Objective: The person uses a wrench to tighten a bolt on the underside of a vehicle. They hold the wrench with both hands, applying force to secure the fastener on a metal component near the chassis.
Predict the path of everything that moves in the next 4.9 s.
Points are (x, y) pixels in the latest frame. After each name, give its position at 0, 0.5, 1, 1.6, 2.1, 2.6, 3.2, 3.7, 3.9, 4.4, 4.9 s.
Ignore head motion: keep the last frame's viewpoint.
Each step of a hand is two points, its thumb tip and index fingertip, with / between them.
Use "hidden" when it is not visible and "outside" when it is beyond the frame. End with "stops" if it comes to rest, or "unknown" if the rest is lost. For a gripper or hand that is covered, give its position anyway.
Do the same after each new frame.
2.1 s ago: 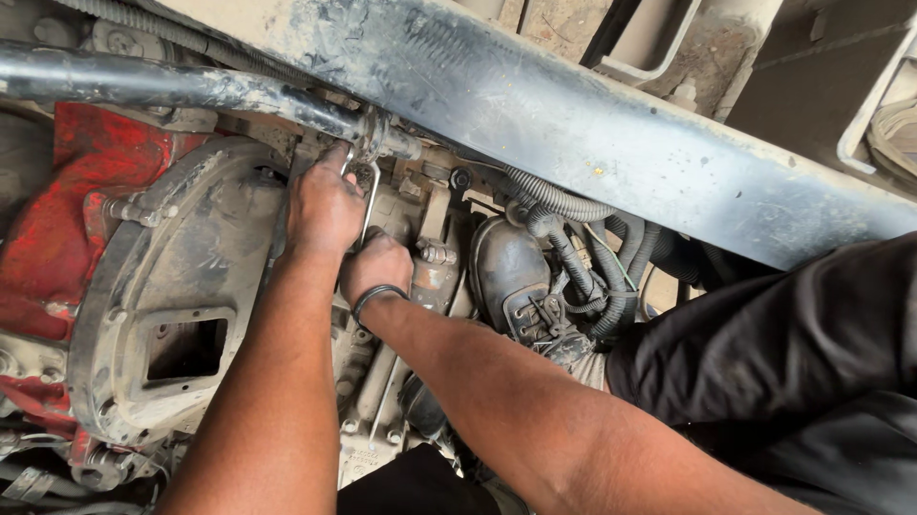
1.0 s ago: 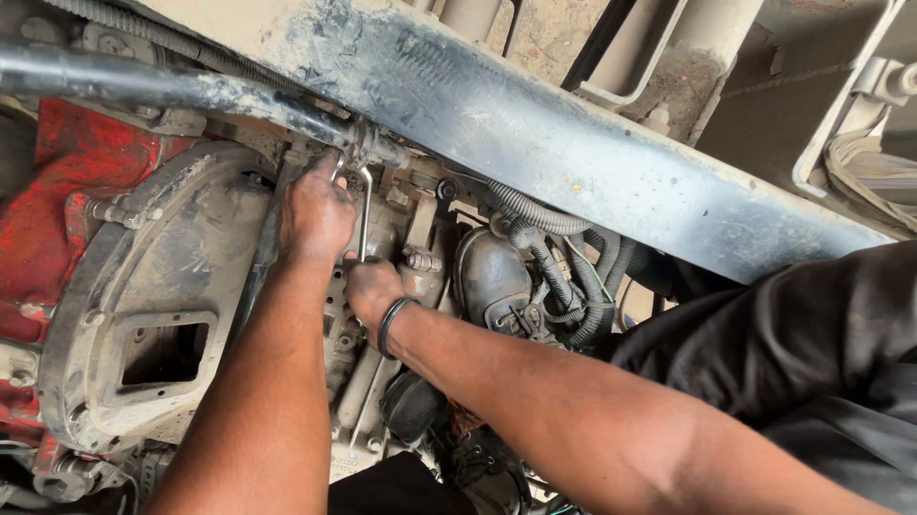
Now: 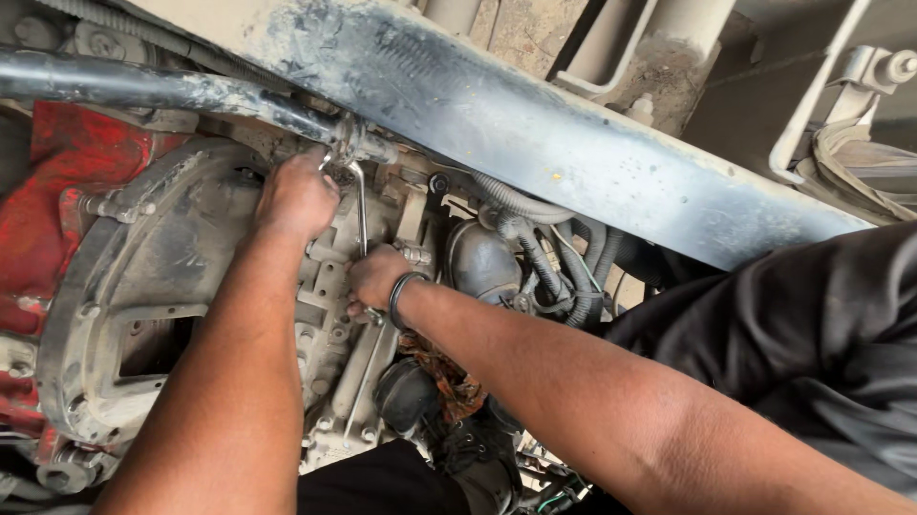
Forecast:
long offset ring wrench: (362, 243) (352, 244) (353, 239) (360, 230) (375, 234) (365, 240) (355, 243) (351, 240) (351, 240) (379, 235) (400, 230)
small open-end wrench: (322, 164) (322, 167) (322, 160) (329, 154) (322, 163) (327, 160) (326, 158) (324, 157) (324, 157) (325, 157) (325, 233)
left hand: (323, 179)/(324, 161) (324, 175)/(326, 169) (322, 181)/(324, 170) (324, 178)/(328, 153) (317, 178)/(318, 171) (334, 191)/(321, 162) (357, 170)/(330, 162) (333, 178)/(324, 157) (326, 181)/(326, 172) (325, 180)/(327, 169) (337, 195)/(344, 186)
right hand: (342, 263)/(341, 281) (334, 264)/(327, 273) (331, 266)/(339, 284) (341, 261)/(333, 275) (360, 256)/(359, 264) (351, 269)/(347, 267) (346, 268)/(337, 259) (336, 270)/(332, 256) (338, 262)/(329, 258) (358, 258)/(359, 270) (425, 271)/(430, 243)

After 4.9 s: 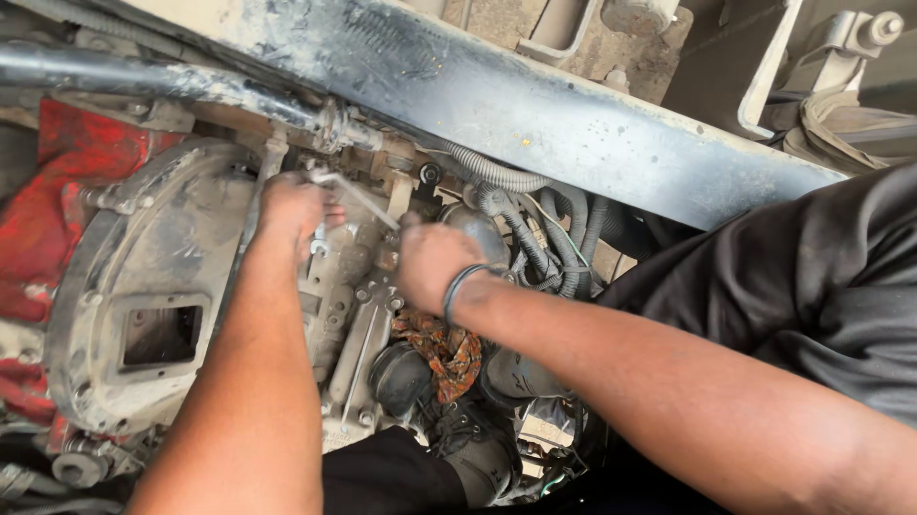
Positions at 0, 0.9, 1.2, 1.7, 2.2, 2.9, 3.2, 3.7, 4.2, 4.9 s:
long offset ring wrench: (387, 219) (418, 221) (418, 225) (419, 223) (422, 224) (420, 220) (420, 224) (418, 223) (415, 223) (357, 155)
small open-end wrench: (318, 229) (333, 166) (331, 166) (331, 163) (333, 166) (329, 165) (323, 168) (320, 174) (325, 162) (329, 171)
left hand: (328, 192)/(334, 183) (334, 182)/(328, 162) (341, 189)/(342, 183) (336, 173)/(349, 190) (338, 174)/(346, 186) (333, 163)/(328, 175) (332, 171)/(336, 177) (325, 183)/(331, 180) (333, 180)/(336, 184) (326, 183)/(336, 175)
right hand: (412, 257)/(417, 231) (435, 249)/(446, 237) (432, 251)/(443, 234) (432, 251)/(447, 236) (434, 249)/(447, 235) (431, 249)/(447, 232) (431, 250)/(448, 236) (431, 252)/(446, 237) (428, 253)/(445, 236) (409, 186)/(397, 150)

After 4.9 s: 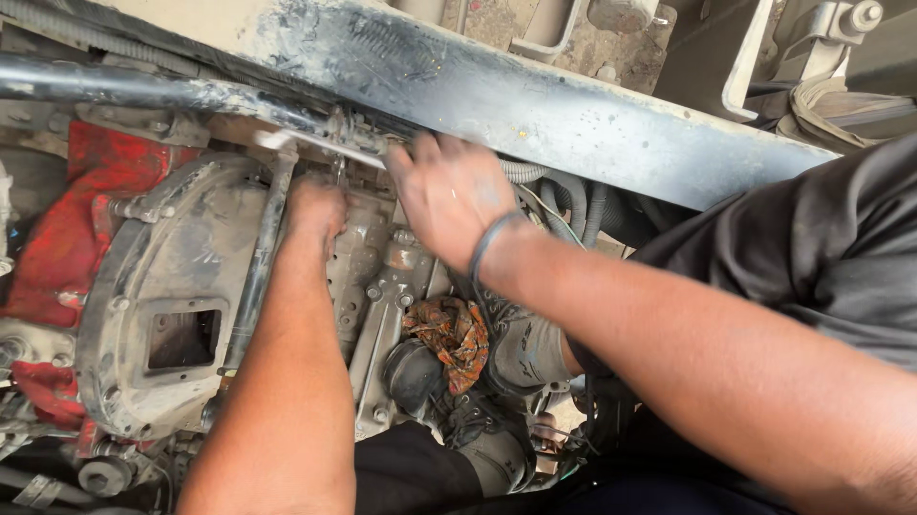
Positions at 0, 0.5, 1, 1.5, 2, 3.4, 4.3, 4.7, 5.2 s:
long offset ring wrench: (365, 159) (343, 92) (345, 86) (345, 86) (351, 89) (344, 85) (347, 83) (345, 87) (344, 91)
left hand: (336, 192)/(345, 184) (337, 189)/(341, 177) (328, 201)/(319, 186) (329, 182)/(323, 172) (336, 188)/(324, 178) (332, 184)/(330, 185) (347, 209)/(318, 202) (357, 205)/(320, 201) (355, 213)/(324, 203)
right hand: (416, 186)/(403, 153) (392, 111)/(386, 87) (392, 104)/(389, 83) (389, 101)/(392, 86) (393, 104)/(389, 81) (386, 104)/(381, 85) (393, 106)/(389, 86) (391, 108)/(389, 90) (392, 108)/(388, 94)

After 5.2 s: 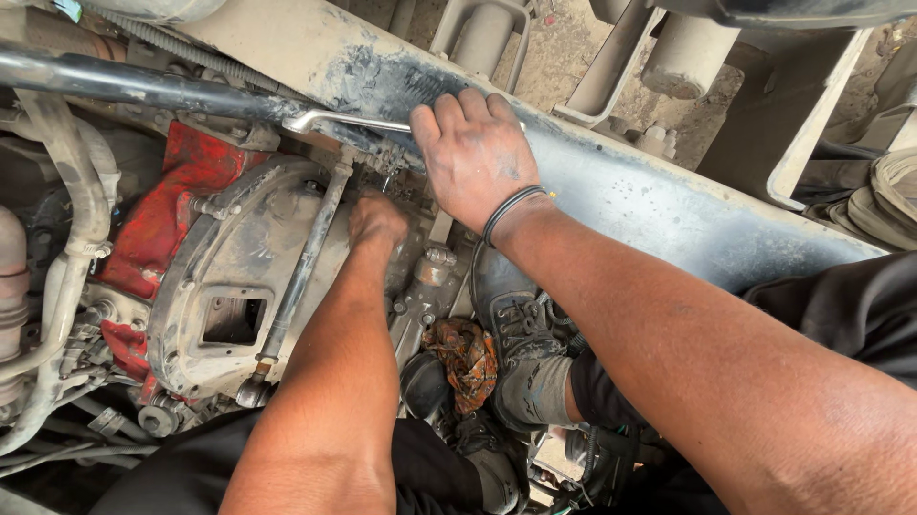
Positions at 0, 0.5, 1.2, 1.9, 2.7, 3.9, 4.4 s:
small open-end wrench: (385, 187) (388, 186) (386, 191) (404, 198) (399, 190) stops
left hand: (400, 221)/(375, 208) (398, 232)/(385, 216) (402, 216)/(386, 210) (407, 207)/(404, 208) (404, 197)/(405, 199) (412, 209)/(392, 210) (412, 214)/(389, 206)

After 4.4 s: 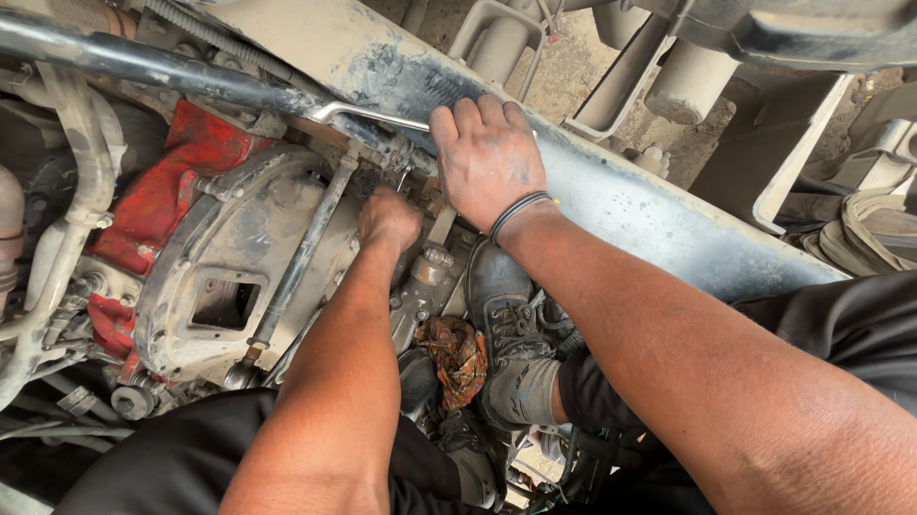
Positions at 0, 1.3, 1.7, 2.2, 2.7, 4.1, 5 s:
long offset ring wrench: (417, 126) (465, 241) (447, 211) (434, 217) (430, 221) (438, 233) (446, 223)
small open-end wrench: (401, 185) (397, 189) (390, 185) (382, 179) (374, 174) (375, 186) (365, 194)
left hand: (413, 214)/(391, 204) (398, 201)/(404, 203) (378, 171)/(382, 137) (401, 169)/(395, 138) (383, 147)/(398, 148) (392, 141)/(409, 137) (403, 143)/(412, 144)
right hand: (450, 147)/(452, 135) (466, 265)/(457, 256) (446, 255)/(452, 256) (431, 251)/(434, 231) (430, 247)/(433, 222) (427, 197)/(420, 192) (430, 189)/(428, 188)

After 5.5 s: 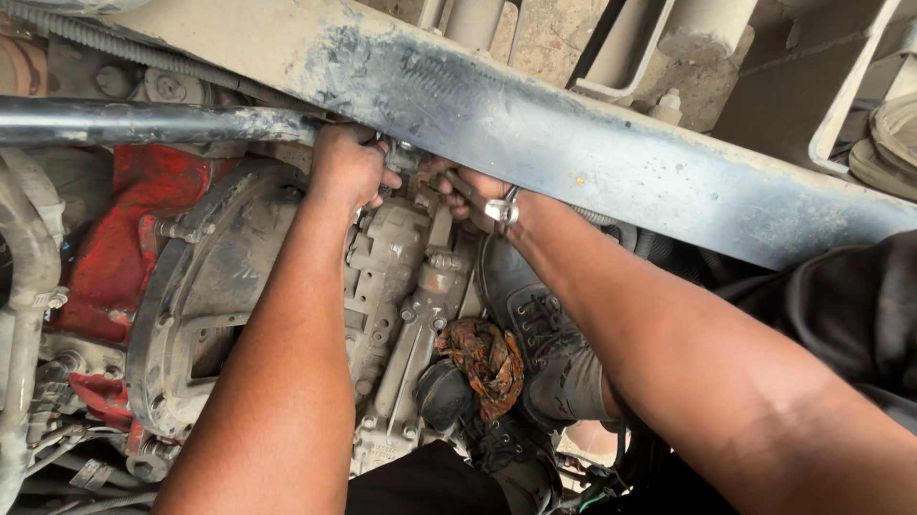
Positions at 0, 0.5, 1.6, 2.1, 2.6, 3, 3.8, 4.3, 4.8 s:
long offset ring wrench: (461, 187) (447, 225) (438, 223) (437, 225) (438, 229) (438, 231) (457, 173) (431, 237) (448, 186)
small open-end wrench: (357, 213) (380, 196) (309, 122) (314, 121) (327, 126) (341, 138) (365, 156) (344, 138) (354, 142)
left hand: (383, 143)/(390, 143) (391, 171)/(396, 142) (323, 110)/(341, 140) (335, 125)/(343, 121) (350, 125)/(352, 128) (359, 134)/(355, 131) (375, 139)/(380, 143) (366, 137)/(359, 143) (365, 139)/(364, 158)
right hand: (432, 169)/(424, 177) (415, 181)/(416, 195) (416, 196)/(410, 193) (415, 197)/(410, 192) (414, 198)/(412, 194) (413, 197)/(412, 195) (439, 136)/(418, 160) (416, 212)/(421, 180) (426, 161)/(414, 188)

